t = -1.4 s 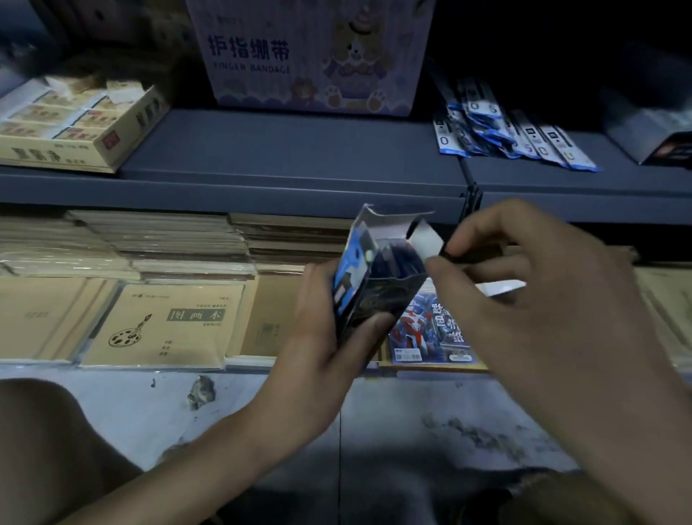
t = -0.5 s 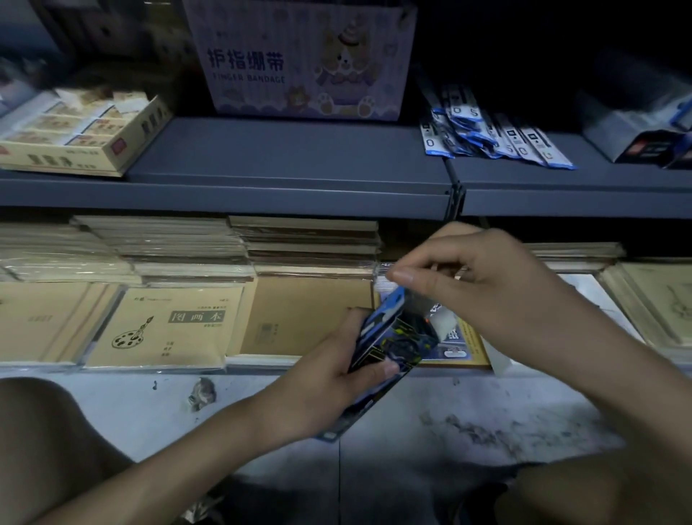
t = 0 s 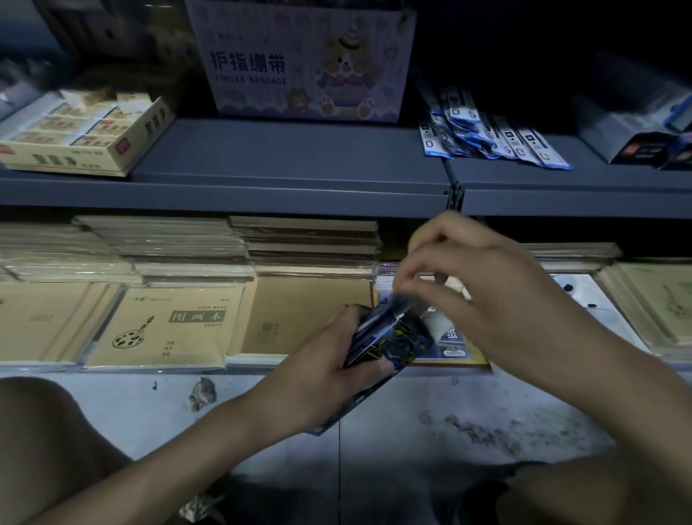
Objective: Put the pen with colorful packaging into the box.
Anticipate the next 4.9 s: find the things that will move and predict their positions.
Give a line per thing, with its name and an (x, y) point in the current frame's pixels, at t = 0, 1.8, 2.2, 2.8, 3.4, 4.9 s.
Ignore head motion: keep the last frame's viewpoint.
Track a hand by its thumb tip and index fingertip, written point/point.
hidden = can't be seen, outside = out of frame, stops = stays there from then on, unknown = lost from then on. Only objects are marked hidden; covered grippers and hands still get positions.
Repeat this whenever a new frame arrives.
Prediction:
holographic blue pen box: (378, 352) (333, 311) (331, 315) (331, 303) (340, 313) (349, 296)
pen in colorful holographic packet: hidden (523, 223) (492, 248) (449, 268) (405, 290) (386, 276)
left hand: (394, 360)/(381, 329) (343, 336)/(337, 301) (340, 342)/(337, 307) (345, 331)/(337, 301) (358, 342)/(347, 306) (367, 321)/(354, 302)
right hand: (404, 284)/(399, 289) (464, 252)/(468, 296) (456, 246)/(448, 304) (423, 268)/(421, 298) (380, 298)/(391, 312) (377, 290)/(376, 304)

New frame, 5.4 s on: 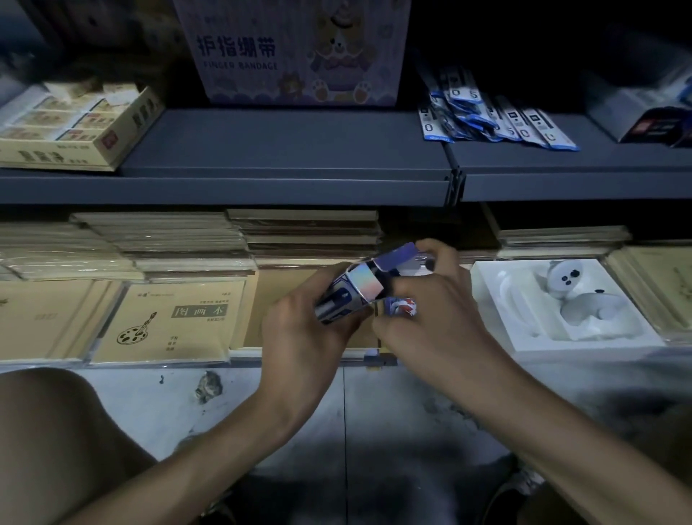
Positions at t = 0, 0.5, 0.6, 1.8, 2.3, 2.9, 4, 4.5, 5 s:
holographic blue pen box: (355, 290) (351, 280) (350, 294) (366, 356) (386, 366) (402, 361) (355, 338) (358, 307) (355, 301)
left hand: (367, 310)/(360, 284) (364, 309)/(350, 289) (362, 310)/(350, 283) (375, 327)/(362, 259) (393, 325)/(386, 261) (416, 315)/(390, 242) (383, 297)/(371, 239) (396, 331)/(380, 255) (389, 328)/(385, 246)
right hand: (380, 325)/(365, 322) (416, 287)/(382, 282) (417, 283)/(385, 262) (388, 295)/(374, 253) (411, 258)/(419, 208) (411, 236)/(393, 233) (408, 250)/(401, 229) (400, 284)/(381, 243) (369, 291)/(357, 247)

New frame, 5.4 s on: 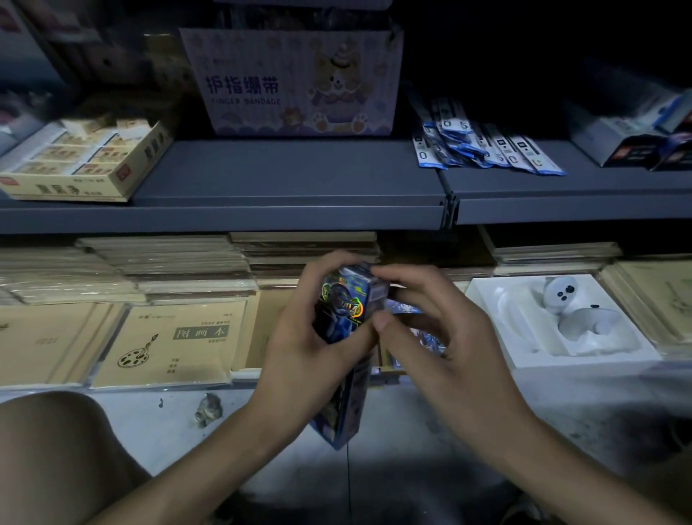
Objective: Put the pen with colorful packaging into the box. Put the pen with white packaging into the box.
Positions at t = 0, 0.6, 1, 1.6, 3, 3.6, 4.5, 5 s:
holographic blue pen box: (348, 352) (350, 312) (356, 253) (524, 153) outside outside outside outside
single white pen packet with hexagon logo: hidden hidden hidden hidden outside hidden hidden (562, 110)
left hand: (377, 317)/(359, 260) (370, 240)/(321, 209) (333, 187)/(271, 176) (540, 171)/(478, 135) (682, 176)/outside (691, 131)/(650, 91) (681, 118)/(684, 91) (531, 157)/(551, 142)
right hand: (382, 318)/(373, 281) (368, 338)/(366, 275) (418, 318)/(424, 273) (639, 227)/(584, 206) outside outside outside outside

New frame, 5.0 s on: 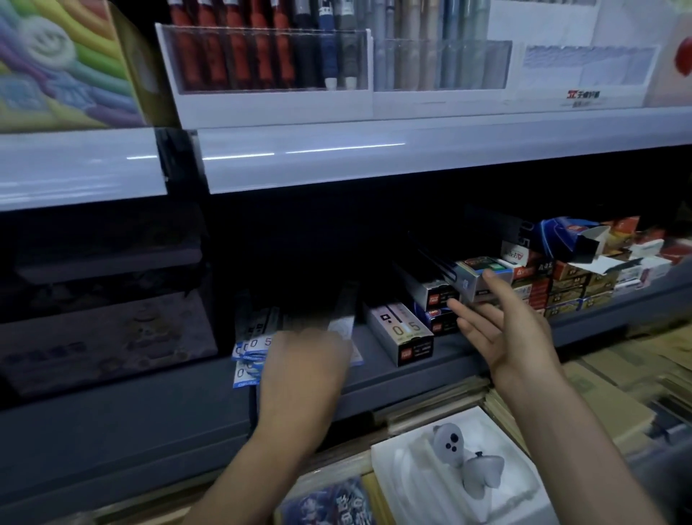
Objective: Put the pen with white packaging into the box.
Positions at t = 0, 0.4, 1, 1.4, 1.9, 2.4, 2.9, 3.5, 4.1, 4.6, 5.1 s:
blue and silver 0.5 pen box: (551, 239) (551, 239) (551, 239) (551, 239) (551, 239) (551, 239) (551, 239) (587, 242) (485, 373) (399, 409) (331, 430)
single white pen packet with hexagon logo: (343, 314) (312, 337) (310, 346) stops
left hand: (327, 358)/(337, 344) (307, 396)/(309, 382) (389, 392)/(388, 350) (412, 374)/(402, 328) (411, 364)/(410, 327) (498, 323)/(497, 281) (565, 291)/(577, 220) (569, 276)/(582, 236) (389, 412)/(440, 383) (333, 476)/(336, 427) (249, 471)/(264, 453)
right hand: (483, 271)/(480, 276) (461, 303)/(476, 302) (433, 366)/(436, 347) (433, 362)/(433, 331) (457, 352)/(449, 326) (556, 363)/(552, 339) (608, 371)/(605, 351) (622, 354)/(610, 343) (521, 337)/(489, 341) (424, 378)/(421, 377) (365, 409)/(361, 407)

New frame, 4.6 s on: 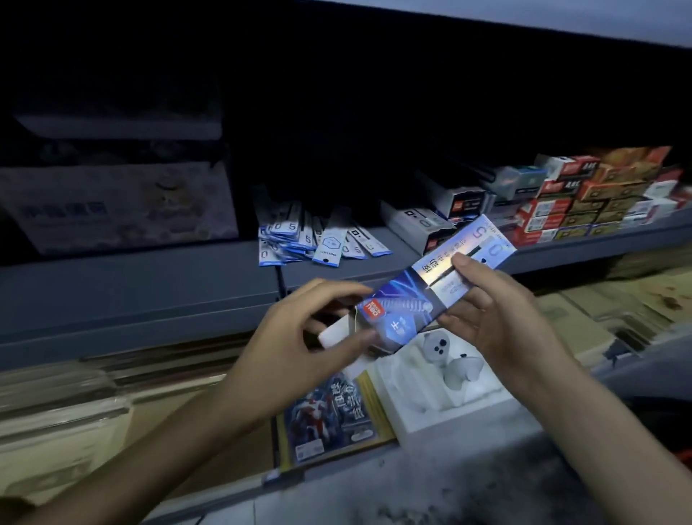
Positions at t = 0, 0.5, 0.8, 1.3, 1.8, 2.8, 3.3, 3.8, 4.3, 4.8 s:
blue and silver 0.5 pen box: (430, 286) (368, 301) (354, 307) (314, 381) (298, 389) (300, 329) (142, 337) (75, 265) (107, 264) (107, 264)
left hand: (371, 330)/(372, 295) (288, 326)/(302, 312) (262, 320)/(278, 309) (258, 334)/(276, 338) (247, 341)/(259, 328) (257, 388)/(272, 350) (63, 343)/(31, 313) (20, 345)/outside (188, 327)/(182, 273) (311, 241)/(284, 221)
right hand: (457, 261)/(445, 269) (397, 285)/(384, 291) (382, 288)/(365, 305) (364, 373)/(382, 410) (298, 444)/(308, 366) (272, 383)/(297, 324) (140, 404)/(167, 316) (112, 284)/(94, 225) (285, 237)/(277, 215) (337, 238)/(344, 210)

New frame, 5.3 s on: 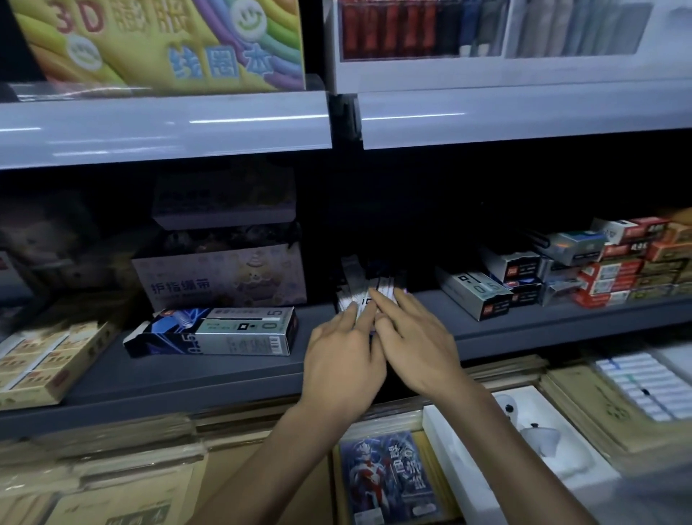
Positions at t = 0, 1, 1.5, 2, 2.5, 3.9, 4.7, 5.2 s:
bunch of white and blue pen packets: (370, 292) (367, 334) (371, 334) (376, 345) (374, 362) (343, 351) (397, 255) (408, 254)
left hand: (376, 328)/(371, 295) (328, 367)/(349, 356) (347, 383)/(361, 337) (356, 375)/(358, 319) (381, 360)/(391, 326) (374, 324)/(378, 326) (421, 283)/(412, 264) (398, 287)/(395, 280)
right hand: (382, 312)/(372, 283) (435, 411)/(376, 346) (433, 389)/(383, 342) (441, 402)/(377, 351) (422, 404)/(365, 353) (400, 358)/(388, 348) (353, 306)/(381, 254) (374, 269)/(388, 263)

